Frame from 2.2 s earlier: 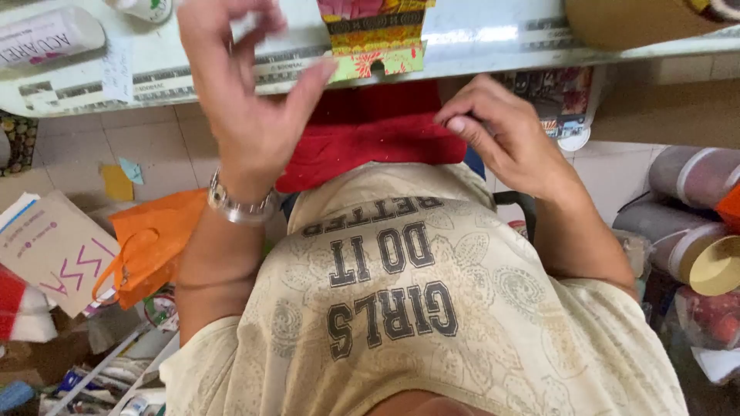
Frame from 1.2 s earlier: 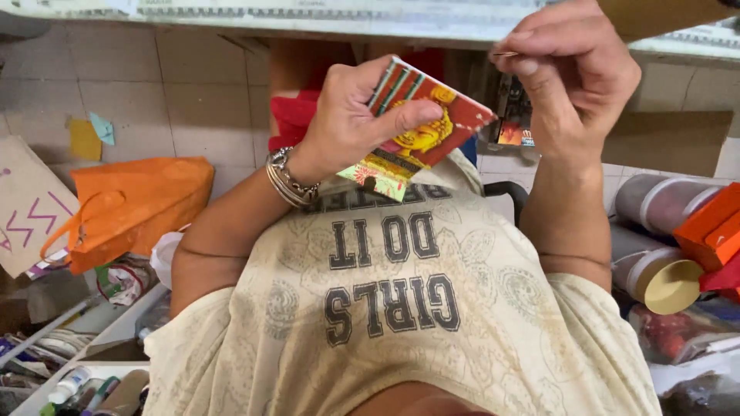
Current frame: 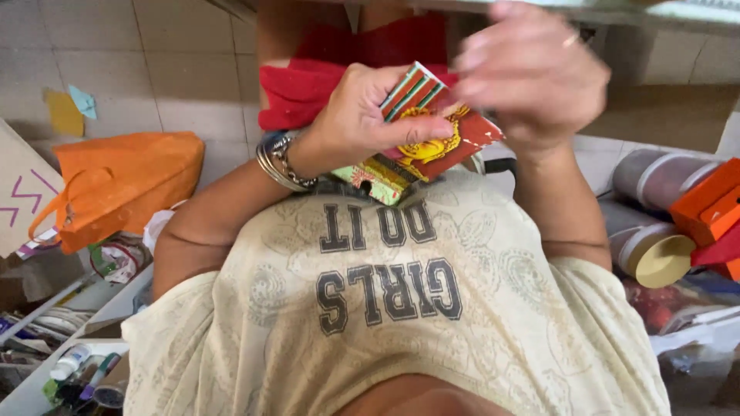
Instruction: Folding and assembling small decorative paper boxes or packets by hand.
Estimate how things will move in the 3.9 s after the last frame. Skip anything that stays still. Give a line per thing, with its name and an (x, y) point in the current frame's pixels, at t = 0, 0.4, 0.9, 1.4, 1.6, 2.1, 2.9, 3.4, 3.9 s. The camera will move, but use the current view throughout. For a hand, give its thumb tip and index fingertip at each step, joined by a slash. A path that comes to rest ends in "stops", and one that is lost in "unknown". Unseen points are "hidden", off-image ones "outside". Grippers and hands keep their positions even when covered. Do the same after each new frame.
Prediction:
small folded piece of sandpaper: (431, 57) (431, 64) hidden hidden hidden hidden (451, 79) hidden hidden
left hand: (448, 140)/(425, 126) (452, 144)/(441, 128) (449, 135)/(432, 125) (443, 130)/(419, 122) (444, 131)/(424, 121) (437, 123)/(420, 119) (444, 131)/(412, 123) (437, 121)/(420, 115) (431, 115)/(404, 117)
right hand: (471, 77)/(451, 83) (472, 47)/(449, 50) (474, 55)/(446, 65) (468, 73)/(455, 70) (469, 80)/(454, 76) (451, 90)/(449, 83) (473, 72)/(457, 64) (485, 72)/(471, 68) (493, 90)/(484, 72)

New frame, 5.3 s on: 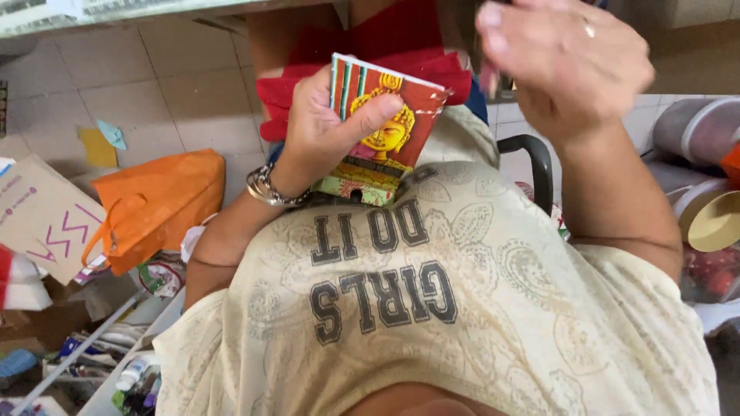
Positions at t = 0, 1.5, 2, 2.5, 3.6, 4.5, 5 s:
Buddha-print decorated card stand: (382, 129) (376, 127) (363, 109) (369, 121) (365, 121) (364, 129) (362, 129)
small folded piece of sandpaper: (489, 79) hidden (444, 27) hidden (444, 54) (430, 37) (427, 50)
left hand: (393, 105)/(380, 103) (387, 104)/(377, 94) (359, 68)/(367, 58) (389, 107)/(381, 102) (383, 104)/(386, 91) (378, 105)/(372, 100) (378, 107)/(374, 102)
right hand: (499, 47)/(489, 47) (410, 72)/(407, 66) (462, 26)/(462, 23) (443, 35)/(458, 44) (406, 66)/(439, 70) (429, 42)/(453, 61) (429, 64)/(456, 77)

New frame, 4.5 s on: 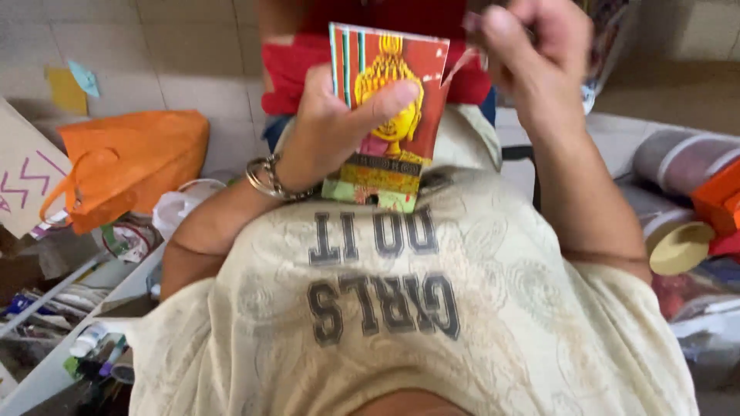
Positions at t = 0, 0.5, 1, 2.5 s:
small folded piece of sandpaper: (472, 23) (462, 38) hidden (452, 86)
left hand: (406, 92)/(396, 84) (407, 94)/(399, 87) (407, 87)/(403, 86) (396, 85)/(382, 76)
right hand: (471, 29)/(491, 54) (462, 53)/(488, 72) (448, 75)/(479, 88) (442, 97)/(451, 108)

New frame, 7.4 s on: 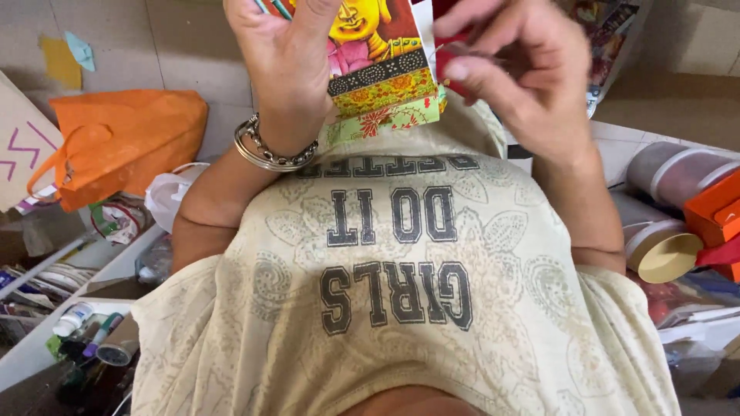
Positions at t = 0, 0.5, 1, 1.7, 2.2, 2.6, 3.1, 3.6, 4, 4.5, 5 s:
Buddha-print decorated card stand: hidden (359, 18) outside outside (406, 106) (392, 98) (342, 53) (337, 93) (340, 93) (357, 145) (344, 152)
small folded piece of sandpaper: (465, 53) hidden hidden outside outside outside (512, 16) (501, 32) (493, 45) (498, 55) (497, 84)
right hand: (446, 66)/(480, 61) (464, 28)/(488, 41) outside outside (474, 13)/(500, 13) outside/(509, 5) unknown

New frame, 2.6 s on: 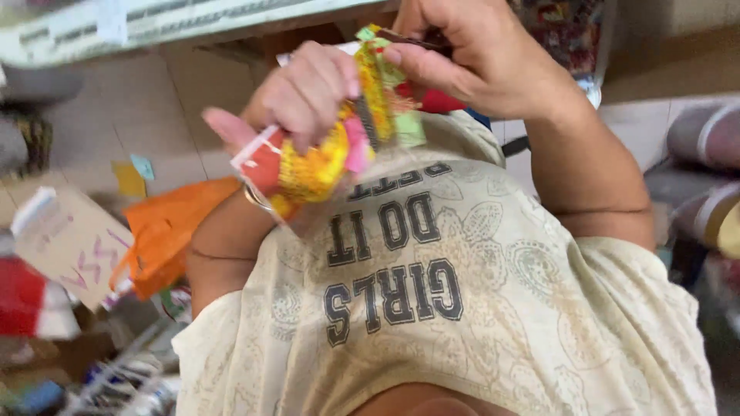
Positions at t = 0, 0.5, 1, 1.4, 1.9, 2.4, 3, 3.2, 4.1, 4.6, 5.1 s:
Buddha-print decorated card stand: (330, 141) (300, 118) (300, 148) (297, 147) (293, 181) (281, 188) (295, 187) (297, 190) (292, 186) (291, 182) (296, 178)
small folded piece of sandpaper: (416, 42) (411, 55) (405, 69) (401, 80) (409, 86) (418, 107) (439, 122) (420, 122) (437, 120) (428, 122) hidden
left hand: (203, 117)/(307, 147) (213, 40)/(269, 111) (201, 88)/(284, 142) (232, 120)/(270, 138) (241, 177)/(282, 199) (264, 162)/(279, 196) (272, 176)/(301, 206) (285, 166)/(303, 196) (280, 155)/(287, 192) (276, 156)/(289, 189) (272, 159)/(292, 198)

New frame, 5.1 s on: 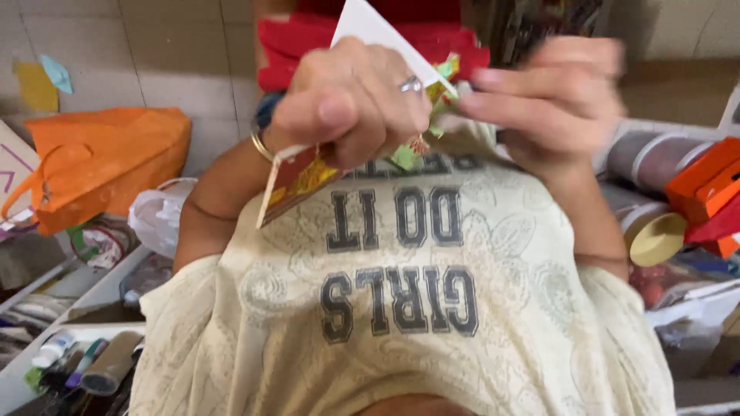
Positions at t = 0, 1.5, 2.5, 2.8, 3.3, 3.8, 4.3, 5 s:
Buddha-print decorated card stand: (353, 139) (329, 130) (324, 132) (321, 130) (309, 78) (300, 43) (398, 89) (408, 181)
small folded piece of sandpaper: hidden (525, 61) (490, 28) (524, 76) (604, 41) (445, 48) (547, 24) (517, 106)
left hand: (350, 109)/(325, 161) (322, 94)/(301, 142) (307, 78)/(296, 129) (298, 54)/(294, 122) unknown
right hand: (469, 83)/(472, 89) (551, 32)/(527, 52) outside/(495, 3) (506, 64)/(499, 61) (570, 47)/(586, 41) (413, 63)/(423, 46) (495, 21)/(511, 35) (473, 110)/(480, 119)

